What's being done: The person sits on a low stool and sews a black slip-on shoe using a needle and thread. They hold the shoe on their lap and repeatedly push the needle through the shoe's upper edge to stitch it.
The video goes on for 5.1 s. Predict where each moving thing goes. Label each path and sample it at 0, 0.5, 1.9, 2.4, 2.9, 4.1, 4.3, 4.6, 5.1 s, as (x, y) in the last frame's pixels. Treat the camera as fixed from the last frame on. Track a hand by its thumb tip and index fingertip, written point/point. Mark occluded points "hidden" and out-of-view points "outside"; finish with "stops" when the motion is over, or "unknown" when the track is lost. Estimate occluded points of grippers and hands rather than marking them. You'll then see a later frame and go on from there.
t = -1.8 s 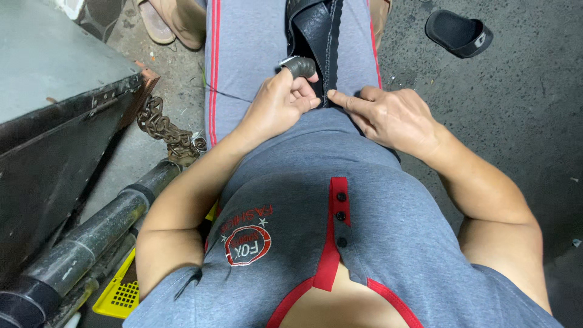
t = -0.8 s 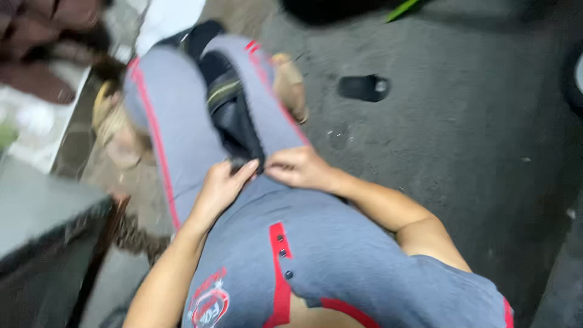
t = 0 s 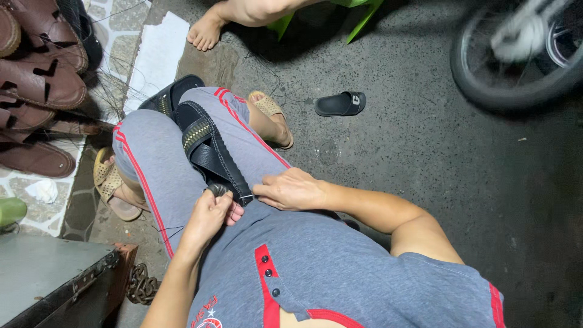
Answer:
black cross-strap sandal: (213, 151) (213, 147) (216, 161) (207, 159) (212, 160) (212, 163) (211, 162) (215, 160) (218, 160)
wooden-handled stitching awl: (253, 196) (324, 115) (258, 176) (252, 182) (247, 188) (237, 195) (237, 194) (236, 193) (249, 187)
thin black thread: (173, 228) (178, 231) (226, 174) (189, 206) (173, 211) (175, 220) (172, 224) (183, 225) (184, 219)
left hand: (232, 195)/(236, 202) (225, 189)/(224, 184) (194, 144)/(202, 152) (153, 194)/(160, 197) (247, 206)/(220, 188) (232, 214)/(232, 214) (234, 206)/(236, 202) (233, 198)/(232, 201) (242, 193)/(236, 183)
right hand: (261, 198)/(260, 194) (322, 91)/(314, 90) (244, 193)/(251, 192) (260, 186)/(242, 174) (266, 190)/(244, 185) (251, 198)/(240, 198) (251, 196)/(239, 196) (249, 194)/(237, 194) (273, 183)/(253, 187)

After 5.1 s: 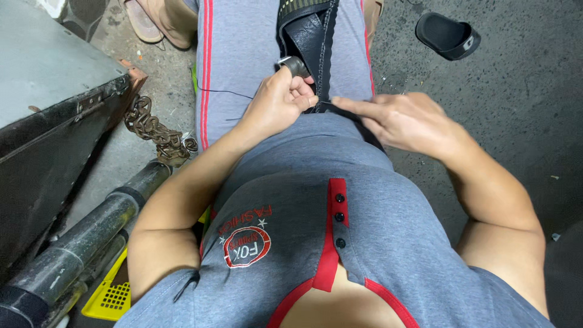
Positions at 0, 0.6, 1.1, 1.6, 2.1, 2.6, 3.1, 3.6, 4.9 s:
wooden-handled stitching awl: (333, 103) (355, 105) (334, 112) (338, 105) (343, 98) (352, 90) (350, 91) (352, 89) hidden
thin black thread: (232, 93) (227, 93) (225, 97) (310, 94) (325, 93) (361, 66) (272, 99) (325, 100) (249, 77)
left hand: (313, 99)/(312, 83) (303, 112)/(304, 106) (308, 106)/(308, 109) (303, 103)/(297, 110) (307, 104)/(297, 106) (303, 88)/(312, 103) (245, 55)/(248, 80) (305, 108)/(319, 106) (182, 17)/(190, 39)
right hand: (366, 117)/(336, 104) (330, 108)/(333, 105) (332, 122)/(329, 107) (377, 72)/(368, 74) (328, 99)/(330, 91) (330, 99)/(332, 95) (322, 102)/(332, 104) (325, 100)/(328, 102) (473, 322)/outside

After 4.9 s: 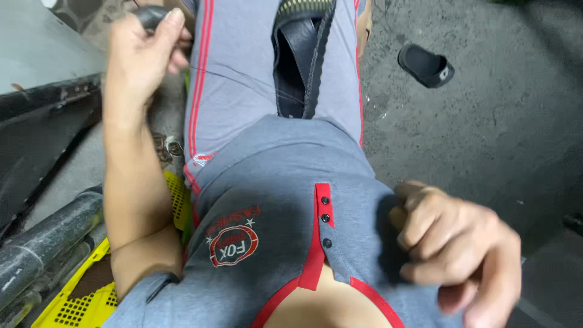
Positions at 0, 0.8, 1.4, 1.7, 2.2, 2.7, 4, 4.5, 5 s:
wooden-handled stitching awl: hidden hidden (321, 100) (318, 102) (347, 109) (327, 97) hidden (352, 121) (334, 123)
thin black thread: (241, 77) (219, 66) (221, 68) (218, 68) (221, 70) (223, 72) (220, 89) (224, 98) (221, 100)
left hand: (180, 12)/(185, 34) (300, 103)/(290, 82) (306, 120)/(286, 87) (306, 120)/(293, 76) (309, 120)/(289, 88) (307, 118)/(290, 84) (298, 108)/(298, 91) (290, 110)/(286, 111) (308, 115)/(303, 119)
right hand: (453, 312)/outside (391, 325)/outside (337, 119)/(322, 95) (336, 119)/(319, 97) (337, 120)/(318, 96) (320, 109)/(310, 94) (341, 126)/(312, 106) (328, 130)/(329, 110) (307, 126)/(312, 125)

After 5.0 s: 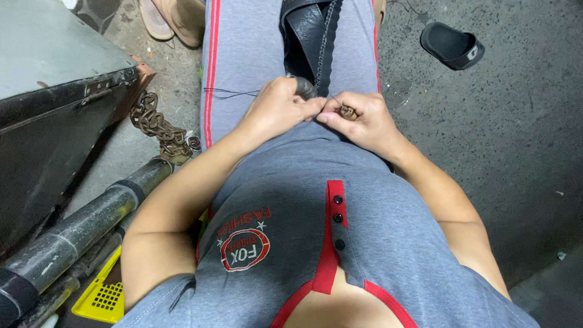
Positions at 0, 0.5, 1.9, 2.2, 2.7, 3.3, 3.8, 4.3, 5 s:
black cross-strap sandal: (310, 33) (309, 31) (309, 32) (309, 32) (309, 32) (311, 31) (317, 21) (319, 12) (319, 12)
wooden-handled stitching awl: (347, 111) (355, 111) hidden hidden hidden (338, 91) (347, 93) (354, 87) (372, 86)
thin black thread: (232, 93) (234, 93) (226, 95) (227, 95) (227, 98) (230, 95) (321, 94) (319, 73) (327, 93)
left hand: (320, 104)/(315, 109) (326, 105)/(310, 106) (300, 94)/(288, 111) (304, 94)/(296, 108) (303, 93)/(298, 113) (301, 92)/(297, 97) (309, 110)/(300, 117) (338, 17)/(338, 21) (319, 105)/(327, 103)
right hand: (320, 116)/(324, 115) (332, 119)/(335, 110) (369, 83)/(363, 80) (342, 114)/(337, 106) (346, 95)/(340, 94) (328, 91)/(327, 85) (328, 90)/(334, 92) (325, 95)/(330, 98) (345, 90)/(344, 77)

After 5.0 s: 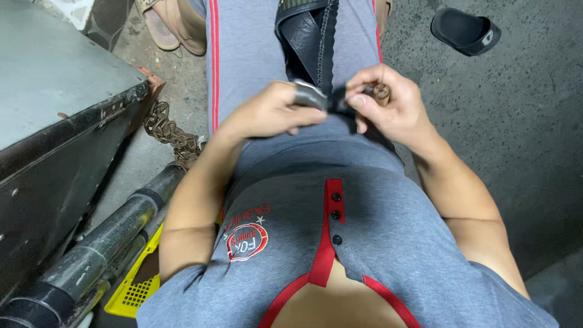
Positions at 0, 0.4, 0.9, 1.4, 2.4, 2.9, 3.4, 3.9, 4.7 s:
black cross-strap sandal: (307, 38) (306, 40) (307, 38) (300, 33) (307, 51) (313, 50) (310, 44) (314, 48) (329, 56)
wooden-handled stitching awl: (378, 92) (331, 94) (330, 93) (327, 90) (329, 95) (342, 100) (356, 105) (354, 101) (382, 89)
thin black thread: (332, 102) (296, 91) (232, 71) (234, 87) (235, 107) stops
left hand: (324, 115)/(333, 112) (276, 76)/(269, 62) (328, 115)/(299, 87) (330, 113)/(304, 86) (305, 91)/(309, 91) (314, 102)/(312, 88) (312, 95)/(311, 84) (308, 100)/(307, 86) (328, 105)/(326, 93)
right hand: (350, 98)/(349, 84) (348, 112)/(332, 88) (345, 115)/(333, 87) (343, 104)/(330, 86) (338, 105)/(326, 98) (353, 115)/(330, 101) (369, 116)/(354, 104) (355, 108)/(353, 104) (356, 94)/(361, 81)

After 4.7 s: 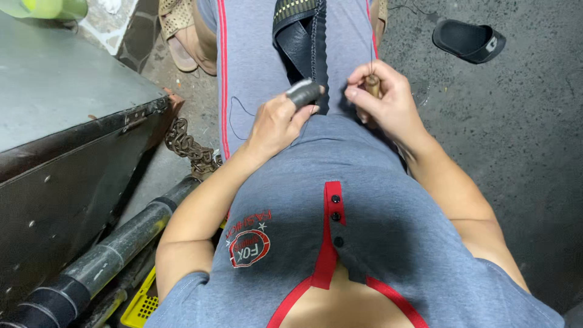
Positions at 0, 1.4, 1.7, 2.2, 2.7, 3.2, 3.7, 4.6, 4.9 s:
black cross-strap sandal: (302, 42) (281, 48) (275, 46) (275, 49) (274, 49) (273, 47) (272, 42) (279, 43) (277, 43)
wooden-handled stitching awl: (372, 86) (312, 83) (294, 97) (292, 98) (283, 93) (287, 92) (287, 94) hidden hidden
left hand: (321, 103)/(319, 93) (293, 111)/(267, 113) (283, 112)/(274, 103) (283, 114)/(275, 104) (280, 116)/(271, 102) (284, 117)/(274, 101) (285, 125)/(265, 121) (295, 126)/(269, 128) (295, 125)/(268, 128)
right hand: (348, 92)/(352, 80) (311, 90)/(299, 71) (302, 105)/(284, 83) (298, 107)/(277, 87) (306, 105)/(278, 88) (307, 105)/(280, 87) (311, 111)/(286, 91) (306, 106)/(288, 96) (301, 105)/(285, 98)

